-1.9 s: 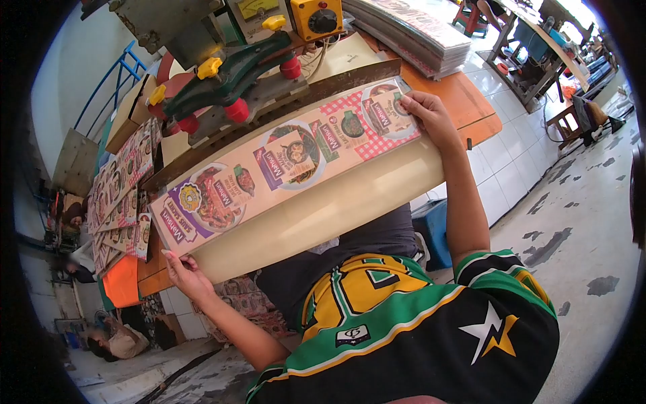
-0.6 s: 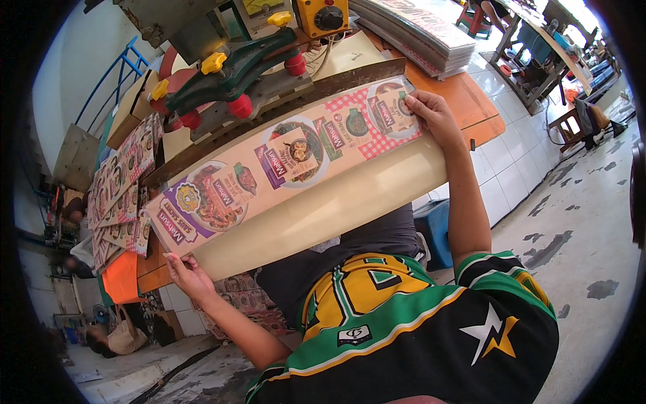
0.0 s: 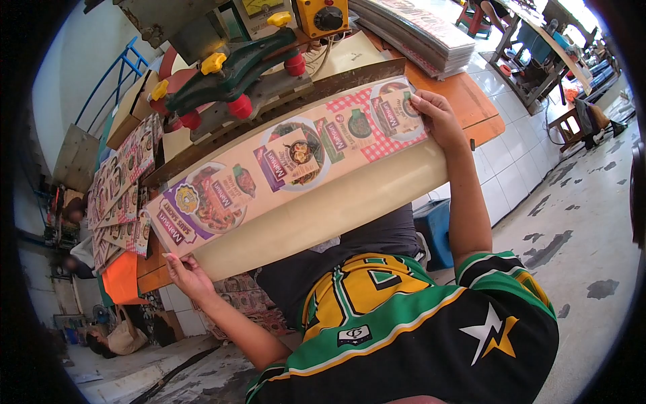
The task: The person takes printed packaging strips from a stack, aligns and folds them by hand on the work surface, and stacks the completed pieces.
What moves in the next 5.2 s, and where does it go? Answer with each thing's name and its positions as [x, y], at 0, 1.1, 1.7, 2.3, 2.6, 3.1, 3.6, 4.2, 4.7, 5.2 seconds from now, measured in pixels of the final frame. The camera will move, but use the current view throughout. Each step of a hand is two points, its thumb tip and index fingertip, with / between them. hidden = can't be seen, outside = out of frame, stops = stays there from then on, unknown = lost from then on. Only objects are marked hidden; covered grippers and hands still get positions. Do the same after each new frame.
pink printed packaging strip: [288, 157] [289, 159] [290, 164] [290, 165] [291, 166] stops
left hand: [168, 258]/[171, 250] [163, 255]/[171, 252] [162, 253]/[170, 248] [163, 250]/[170, 246] [166, 250]/[170, 245] [162, 250]/[171, 246] [169, 239]/[170, 231] [166, 238]/[171, 238] stops
right hand: [414, 95]/[412, 107] [406, 102]/[399, 83] [412, 92]/[406, 97] [413, 90]/[406, 98] [415, 91]/[408, 97] [414, 88]/[409, 96] [410, 86]/[405, 94] [401, 83]/[400, 92] [404, 81]/[396, 87] [398, 86]/[389, 92]

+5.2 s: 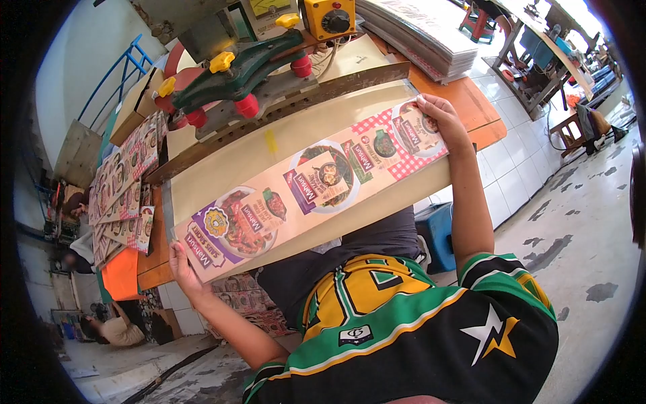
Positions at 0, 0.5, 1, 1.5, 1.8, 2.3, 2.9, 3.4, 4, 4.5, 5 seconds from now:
pink printed packaging strip: [319, 179] [319, 176] [318, 177] [320, 174] [319, 172] [318, 173] [290, 194] [212, 256] [120, 175] [123, 169] [122, 176]
left hand: [175, 243]/[182, 244] [176, 241]/[182, 244] [176, 241]/[183, 244] [177, 241]/[188, 244] [188, 246]/[194, 250] [181, 251]/[191, 257] [177, 266]/[175, 257] [216, 278]/[207, 262] [103, 193]/[108, 192] [130, 180]/[134, 182] [134, 174]/[135, 176]
right hand: [420, 100]/[410, 105] [424, 93]/[413, 102] [424, 94]/[414, 103] [425, 94]/[415, 103] [429, 96]/[418, 103] [430, 97]/[418, 106] [417, 121]/[403, 129] [348, 178]/[343, 192] [356, 178]/[354, 185] stops

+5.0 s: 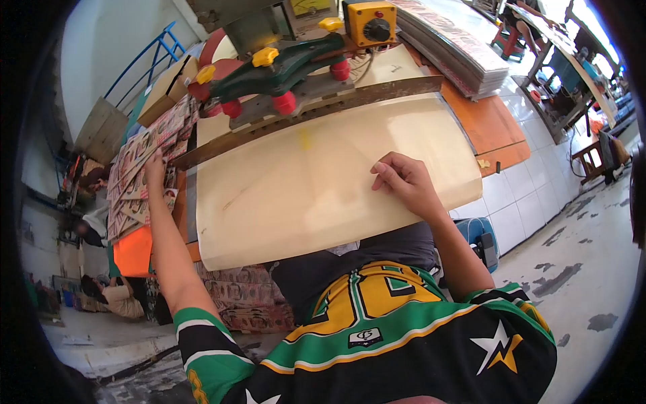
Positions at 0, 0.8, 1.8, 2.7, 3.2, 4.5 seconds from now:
pink printed packaging strip: [456, 34] [456, 34] [456, 34] [453, 27] [452, 26] [453, 7]
left hand: [161, 148]/[161, 151] outside outside [374, 324]/[391, 312] [354, 278]/[360, 273] [311, 238]/[306, 230]
right hand: [382, 166]/[378, 174] [439, 122]/[431, 127] [509, 61]/[512, 67] [510, 56]/[510, 61] [475, 71]/[489, 67] [505, 53]/[501, 51]

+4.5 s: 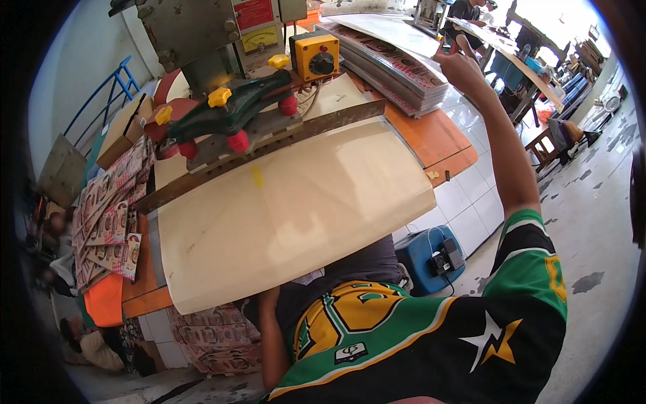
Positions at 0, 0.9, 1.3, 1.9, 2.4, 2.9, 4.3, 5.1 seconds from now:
pink printed packaging strip: [392, 33] [407, 62] [427, 59] [433, 143] [299, 179] [286, 186] [294, 216] [289, 198]
left hand: [276, 271]/[270, 264] [293, 276]/[285, 268] [300, 283]/[298, 275] [223, 301]/[234, 259] [156, 250]/[153, 240] [144, 250]/[145, 246] [160, 241]/[165, 240] [139, 249]/[145, 244]
right hand: [444, 68]/[440, 66] [480, 102]/[462, 107] [489, 116]/[487, 105] [503, 159]/[494, 145] [431, 125]/[419, 116] [409, 134]/[400, 130] [390, 143]/[379, 146] [401, 136]/[394, 139]

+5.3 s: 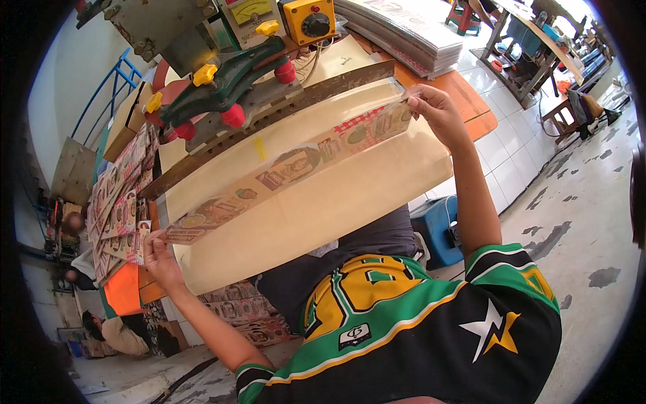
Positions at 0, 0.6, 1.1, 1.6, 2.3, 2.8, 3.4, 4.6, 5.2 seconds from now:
pink printed packaging strip: [291, 169] [296, 174] [288, 147] [281, 145] stops
left hand: [156, 238]/[159, 232] [181, 229]/[181, 225] [185, 202]/[184, 194] [179, 201]/[181, 190] stops
right hand: [409, 100]/[403, 102] [397, 117]/[400, 125] [385, 101]/[383, 94] [378, 100]/[375, 96] stops

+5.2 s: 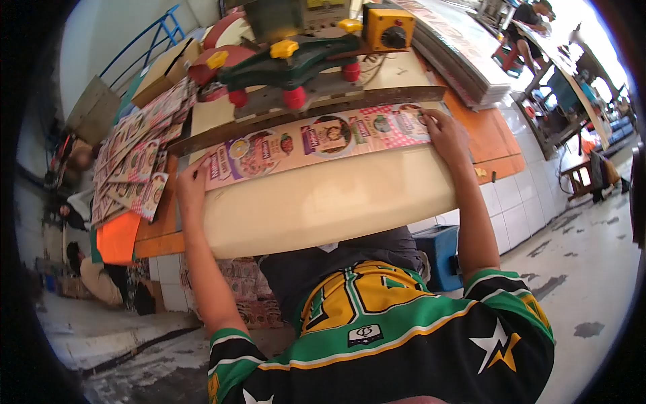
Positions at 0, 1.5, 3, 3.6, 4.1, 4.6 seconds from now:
left hand: [207, 161]/[209, 152] [206, 161]/[207, 154] [208, 186]/[207, 176] stops

